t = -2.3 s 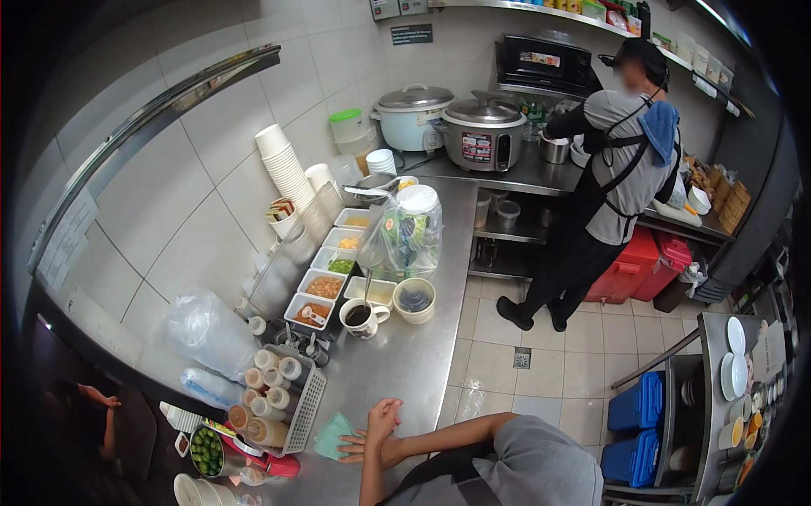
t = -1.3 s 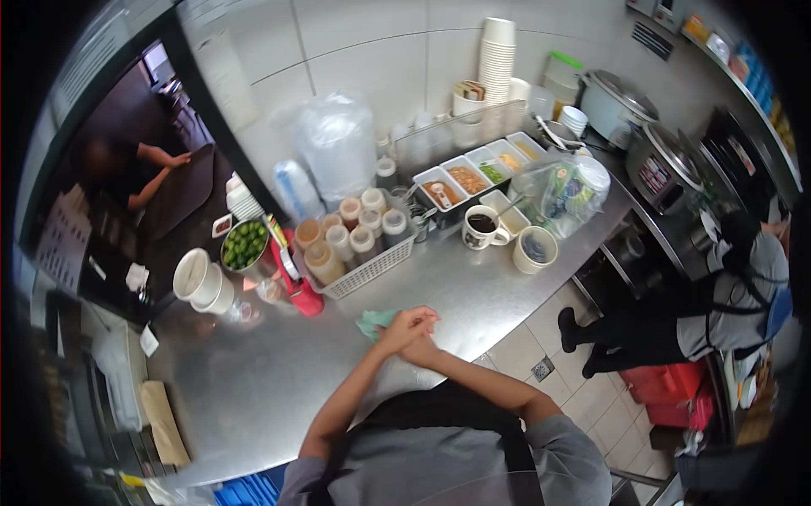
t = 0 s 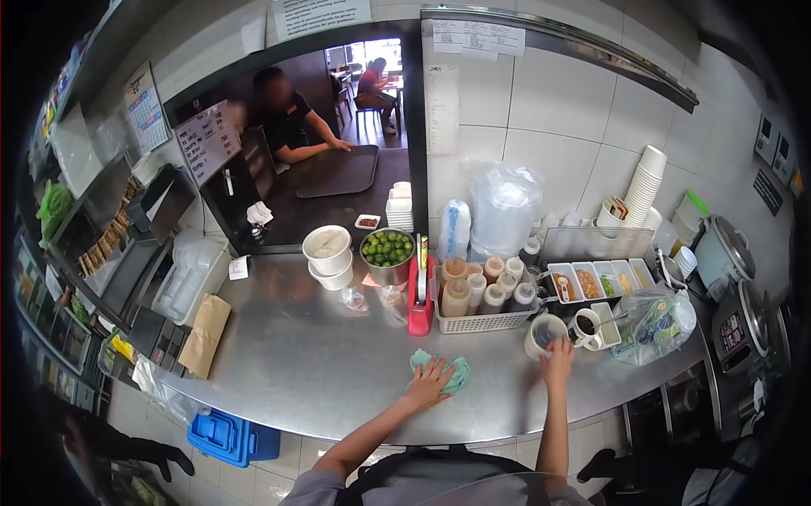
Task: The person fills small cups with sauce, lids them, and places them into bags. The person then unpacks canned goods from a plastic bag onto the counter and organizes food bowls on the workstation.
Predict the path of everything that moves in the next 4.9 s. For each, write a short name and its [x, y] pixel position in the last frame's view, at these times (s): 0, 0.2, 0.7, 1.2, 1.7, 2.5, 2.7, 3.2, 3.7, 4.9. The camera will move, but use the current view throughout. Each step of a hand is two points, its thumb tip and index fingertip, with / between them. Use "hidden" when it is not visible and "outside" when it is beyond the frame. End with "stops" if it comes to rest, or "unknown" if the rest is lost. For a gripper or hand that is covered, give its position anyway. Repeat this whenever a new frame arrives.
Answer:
left hand: [450, 396]/[454, 366] [450, 386]/[452, 360] [533, 414]/[545, 394] [663, 312]/[661, 290] [655, 310]/[655, 304] [643, 305]/[641, 297] [641, 308]/[639, 304] [644, 309]/[642, 303] [640, 312]/[638, 310] [640, 314]/[637, 314]
right hand: [540, 361]/[552, 350] [537, 350]/[554, 329] [626, 372]/[656, 361] [691, 357]/[705, 347] [700, 304]/[705, 290] [643, 302]/[640, 300] [647, 297]/[643, 294] [647, 303]/[644, 304] [644, 305]/[642, 305] [646, 312]/[643, 312]

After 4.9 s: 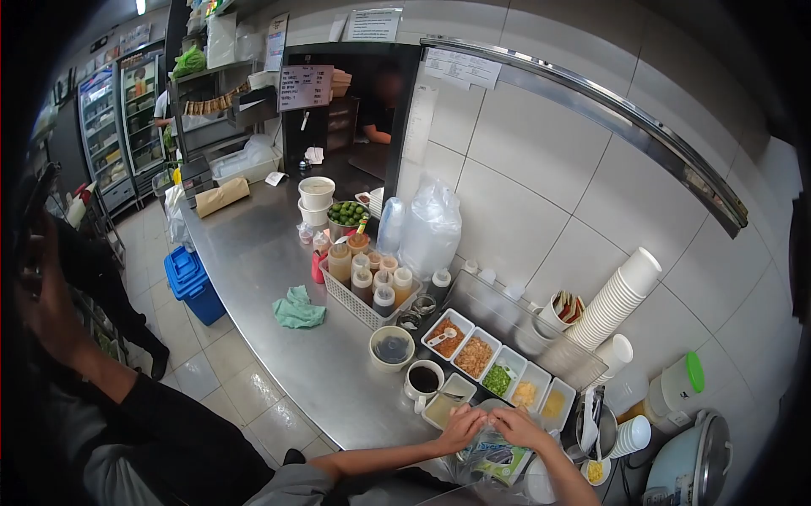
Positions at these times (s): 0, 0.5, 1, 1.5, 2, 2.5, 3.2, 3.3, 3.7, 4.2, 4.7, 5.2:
clear plastic bag: [494, 449] [495, 450] [495, 456] [488, 452] [489, 450] [478, 440] [481, 436] [478, 435] [479, 426] [486, 435] [493, 444] [508, 454]
left hand: [484, 420]/[486, 420] [483, 422]/[483, 422] [483, 417]/[482, 419] [481, 411]/[481, 411] [484, 404]/[491, 402] [482, 378]/[482, 362] [379, 170]/[349, 156] [388, 206]/[360, 180] [478, 431]/[485, 422] [485, 429]/[486, 429] [491, 419]/[487, 435] [493, 456]/[496, 451]
right hand: [492, 424]/[491, 422] [484, 428]/[490, 429] [492, 417]/[500, 419] [486, 419]/[496, 420] [488, 413]/[503, 427] [512, 396]/[515, 418] [511, 400]/[512, 416] [511, 401]/[512, 417] [512, 399]/[513, 414] [487, 430]/[487, 421] [534, 404]/[534, 422] [515, 427]/[522, 431]

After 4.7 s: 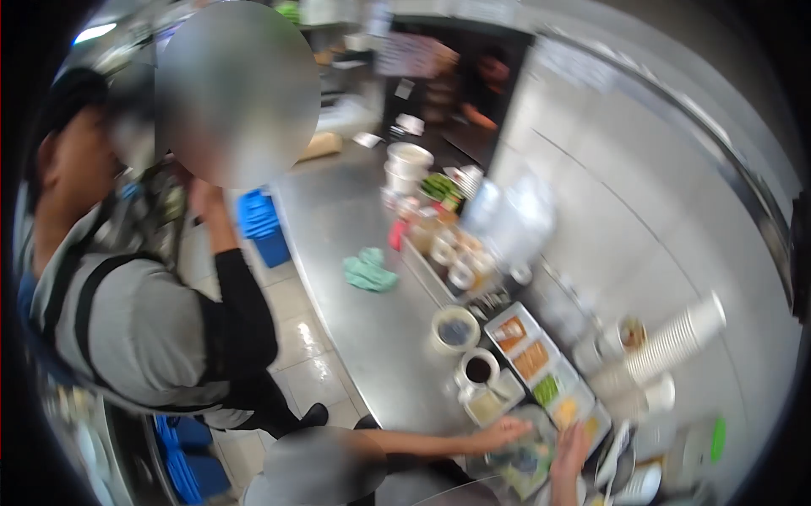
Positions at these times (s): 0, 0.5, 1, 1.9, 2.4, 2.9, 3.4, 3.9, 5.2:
clear plastic bag: [522, 453] [579, 462] [571, 472] [574, 477] [567, 471] [568, 467] [564, 468] [572, 480] [559, 487]
green-labelled can: [522, 474] [522, 474] [522, 474] [522, 474] [522, 474] [521, 472] [585, 500] outside outside
left hand: [530, 427]/[520, 442] [519, 465]/[523, 461] [496, 463]/[498, 462] [501, 478]/[504, 480] [479, 482]/[480, 483] [472, 498]/[483, 503] [477, 488]/[487, 490] [501, 477]/[506, 480] [560, 476]/[590, 487]
right hand: [575, 423]/[568, 442] [552, 441]/[556, 448] [573, 439]/[575, 450] [526, 473]/[532, 481] [580, 446]/[587, 451] [506, 466]/[552, 442] outside outside outside

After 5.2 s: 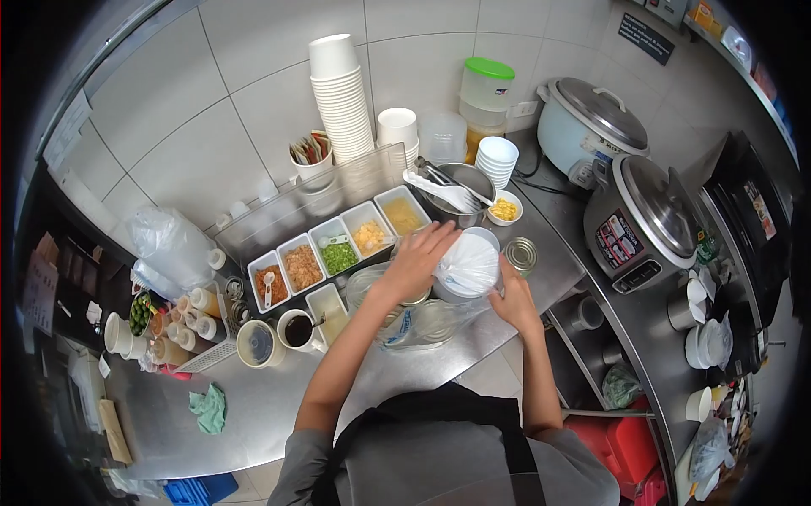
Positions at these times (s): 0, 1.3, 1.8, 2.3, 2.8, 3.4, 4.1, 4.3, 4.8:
green-labelled can: [433, 321] [431, 325] [441, 332] [484, 313] [515, 320] [558, 258] [556, 229] stops
green-labelled can: hidden [401, 330] [403, 333] [395, 327] [395, 327] [402, 329] [404, 326] [399, 317] [475, 314]
left hand: [429, 268]/[455, 237] [409, 348]/[387, 316] [410, 353]/[391, 316] [473, 341]/[449, 269] [491, 329]/[473, 262] [417, 345]/[400, 309] [408, 349]/[397, 289] [411, 341]/[376, 268] [468, 343]/[418, 251]
right hand: [495, 290]/[503, 254] [433, 334]/[425, 306] [449, 345]/[429, 308] [518, 311]/[492, 301] [511, 347]/[503, 306] [567, 280]/[572, 242] [545, 228]/[549, 193] [500, 248]/[505, 205] [488, 363]/[500, 277]

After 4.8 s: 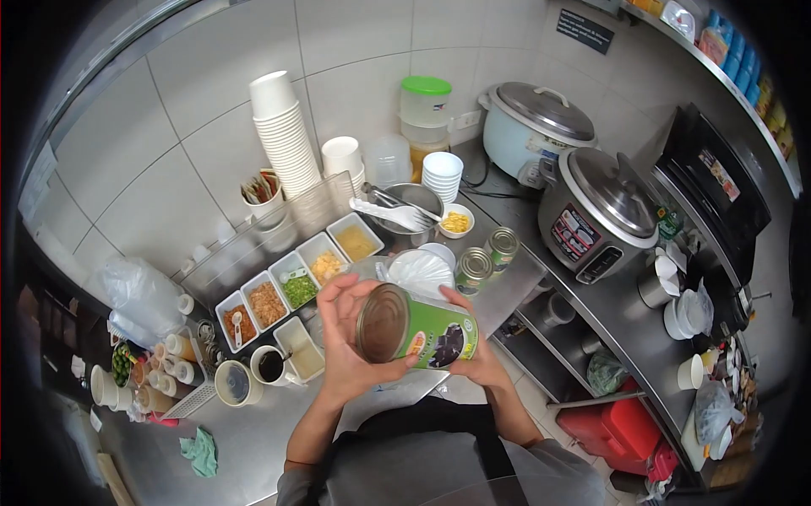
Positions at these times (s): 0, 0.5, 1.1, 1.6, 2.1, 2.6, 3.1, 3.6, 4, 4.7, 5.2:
green-labelled can: [416, 329] [514, 298] [511, 278] [510, 269] [507, 258] stops
green-labelled can: [329, 327] [329, 327] [329, 327] [329, 327] [333, 328] [332, 329] [471, 315] [493, 285] [491, 282] stops
green-labelled can: [368, 315] [368, 315] [368, 315] [368, 315] [368, 315] [368, 315] [368, 316] [369, 317] [371, 314] [435, 307] [515, 218]
left hand: [417, 357]/[355, 277] [449, 357]/[435, 289] [397, 362]/[389, 318] [369, 351]/[360, 330] [350, 349]/[337, 315] [345, 356]/[324, 305] [430, 367]/[399, 299] [372, 341]/[352, 306] [386, 333]/[357, 299] [435, 362]/[385, 288] [374, 338]/[358, 309]
right hand: [443, 374]/[446, 290] [487, 317]/[535, 288] [486, 291]/[535, 280] [467, 277]/[526, 279] [472, 275]/[526, 266] [438, 307]/[501, 263] [433, 342]/[513, 295] [474, 295]/[519, 278] [477, 293]/[521, 277] [411, 339]/[482, 276] [501, 223]/[544, 201]

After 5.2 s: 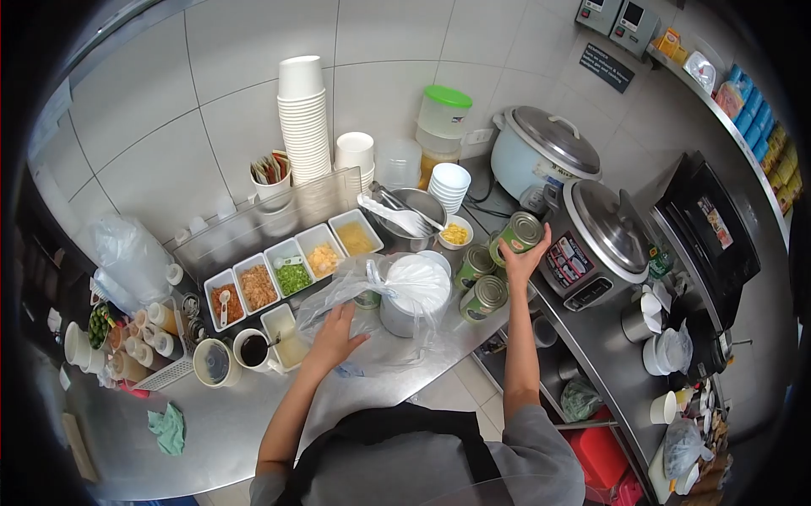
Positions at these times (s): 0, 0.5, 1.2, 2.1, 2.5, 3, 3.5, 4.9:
clear plastic bag: [374, 314] [374, 314] [374, 314] [374, 314] [374, 314] [374, 314] [372, 313] [362, 360]
white lidded tub: [416, 292] [416, 292] [416, 292] [416, 292] [416, 292] [416, 292] [416, 292] [397, 337]
green-labelled can: [367, 297] [368, 296] [363, 310] [392, 318] [456, 318] [509, 271] stops
left hand: [365, 336]/[353, 305] [378, 305]/[363, 284] [369, 324]/[360, 297] [379, 311]/[358, 263] [466, 354]/[429, 270] [415, 358]/[398, 294] [364, 352]/[370, 324] [369, 331]/[376, 329]
right hand: [503, 240]/[547, 225] [501, 251]/[549, 236] [464, 289]/[513, 251] [421, 325]/[425, 280] [426, 342]/[488, 293] [492, 272]/[537, 262] [460, 297]/[503, 269] [402, 372]/[390, 315]

